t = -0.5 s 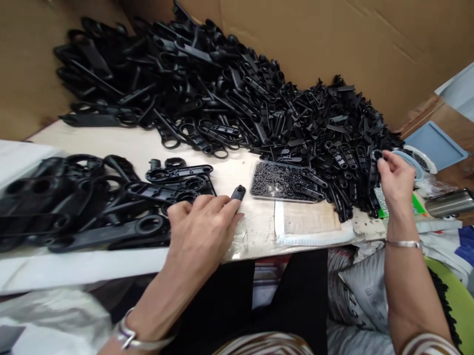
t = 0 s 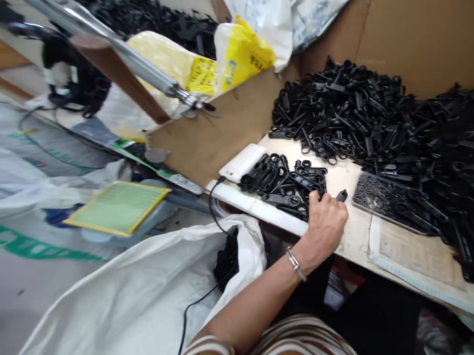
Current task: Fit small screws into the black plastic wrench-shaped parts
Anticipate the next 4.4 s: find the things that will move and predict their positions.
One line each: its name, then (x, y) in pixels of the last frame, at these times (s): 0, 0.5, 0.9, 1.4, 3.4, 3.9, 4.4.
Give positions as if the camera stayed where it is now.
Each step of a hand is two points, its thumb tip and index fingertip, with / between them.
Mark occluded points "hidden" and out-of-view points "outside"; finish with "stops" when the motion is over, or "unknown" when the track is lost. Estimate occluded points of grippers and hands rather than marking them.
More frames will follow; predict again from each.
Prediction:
black plastic wrench-shaped part: (340, 198) (351, 199) (364, 242) (372, 237) hidden hidden (376, 233)
left hand: (335, 210)/(336, 216) (339, 206)/(348, 202) (351, 225)/(359, 226) (313, 206)/(317, 210) (305, 186)/(320, 186) (310, 192)/(320, 189) (310, 192)/(318, 190)

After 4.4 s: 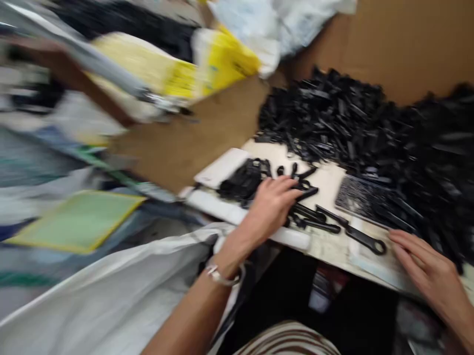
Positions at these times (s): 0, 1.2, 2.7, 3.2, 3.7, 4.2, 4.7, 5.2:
clear plastic tray of small screws: (368, 201) (368, 201) (370, 208) stops
left hand: (297, 198)/(306, 196) (337, 225)/(352, 222) (349, 217)/(350, 229) (344, 218)/(346, 229) (350, 225)/(349, 238) (346, 211)/(346, 223) (340, 201)/(343, 213) (336, 202)/(346, 210)
right hand: (401, 255)/(394, 245) (386, 245)/(379, 249) (417, 224)/(423, 211) (409, 206)/(421, 213) (403, 216)/(398, 213) (383, 215)/(383, 222) (387, 215)/(382, 218) (397, 222)/(399, 223)

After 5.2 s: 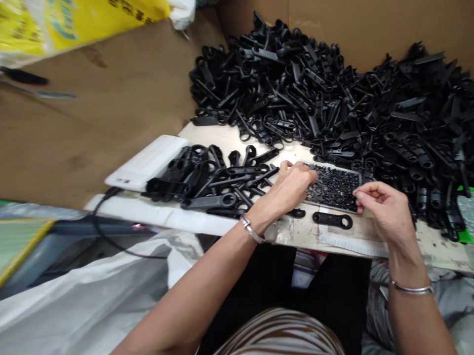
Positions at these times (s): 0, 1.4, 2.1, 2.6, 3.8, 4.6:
left hand: (295, 183)/(307, 189) (321, 193)/(318, 188) (343, 211)/(332, 205) (346, 216)/(336, 211) (345, 222)/(336, 220) (322, 241)/(330, 240)
right hand: (352, 193)/(355, 193) (335, 209)/(333, 203) (346, 218)/(345, 213) (352, 222)/(350, 217) (345, 225)/(345, 224) (350, 241)/(349, 241)

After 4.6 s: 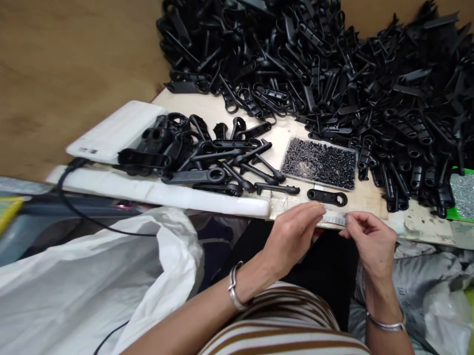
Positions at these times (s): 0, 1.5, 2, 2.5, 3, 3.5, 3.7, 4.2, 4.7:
black plastic wrench-shaped part: (327, 197) (328, 205) (328, 203) (340, 207) (343, 207) (342, 207) (342, 207) (341, 206) (332, 205)
left hand: (319, 216)/(326, 215) (322, 215)/(321, 218) (322, 212)/(324, 214) (328, 207)/(350, 195) (325, 208)/(352, 192) (323, 208)/(352, 192) (321, 208)/(350, 191) (325, 208)/(351, 190) (316, 209)/(337, 190)
right hand: (346, 217)/(345, 218) (341, 209)/(337, 214) (352, 212)/(351, 214) (353, 216)/(351, 216) (349, 216)/(346, 218) (345, 210)/(348, 221) (346, 209)/(352, 220) (353, 209)/(354, 216) (346, 212)/(343, 216)

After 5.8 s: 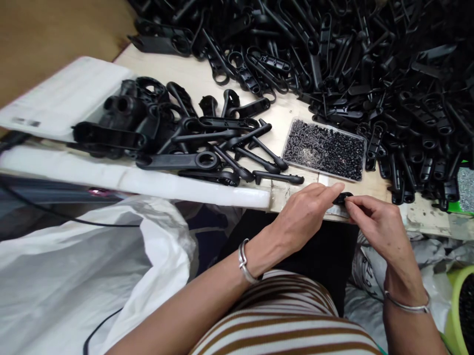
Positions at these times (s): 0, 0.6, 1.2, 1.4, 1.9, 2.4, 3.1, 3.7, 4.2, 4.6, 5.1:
black plastic wrench-shaped part: (340, 199) (340, 199) (340, 200) (341, 199) (349, 200) (349, 200) (355, 206) (377, 153) hidden hidden hidden
black plastic wrench-shaped part: (278, 177) (278, 177) (278, 177) (278, 177) (278, 177) (278, 177) (278, 177) (295, 180) (308, 191) (320, 201) (321, 198)
left hand: (324, 201)/(342, 188) (324, 200)/(341, 190) (327, 203)/(340, 194) (328, 204)/(338, 199) (335, 208)/(348, 201) (344, 218)/(352, 213) (347, 231)/(356, 214) (277, 177)/(289, 182) (301, 192)/(301, 199) (314, 205)/(315, 206) (315, 202)/(317, 211)
right hand: (348, 204)/(342, 205) (346, 211)/(337, 202) (347, 205)/(346, 212) (348, 205)/(346, 213) (358, 209)/(366, 190) (349, 203)/(353, 192) (361, 198)/(359, 179) (387, 160)/(385, 136) (361, 193)/(356, 179) (338, 211)/(333, 197) (352, 202)/(344, 195)

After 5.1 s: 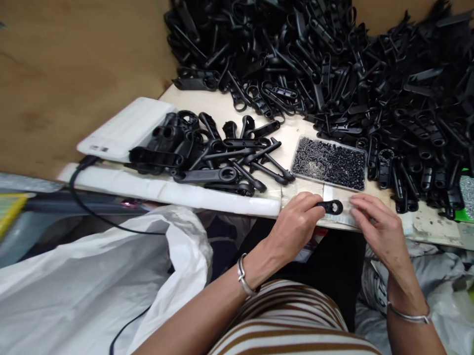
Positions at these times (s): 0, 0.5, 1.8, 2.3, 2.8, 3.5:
left hand: (322, 209)/(323, 218) (322, 211)/(325, 216) (317, 208)/(325, 215) (318, 207)/(324, 215) (319, 210)/(324, 215) (302, 162)/(298, 174)
right hand: (356, 209)/(349, 202) (350, 200)/(343, 204) (342, 207)/(335, 208) (342, 206)/(336, 209) (353, 206)/(343, 201) (346, 175)/(347, 178)

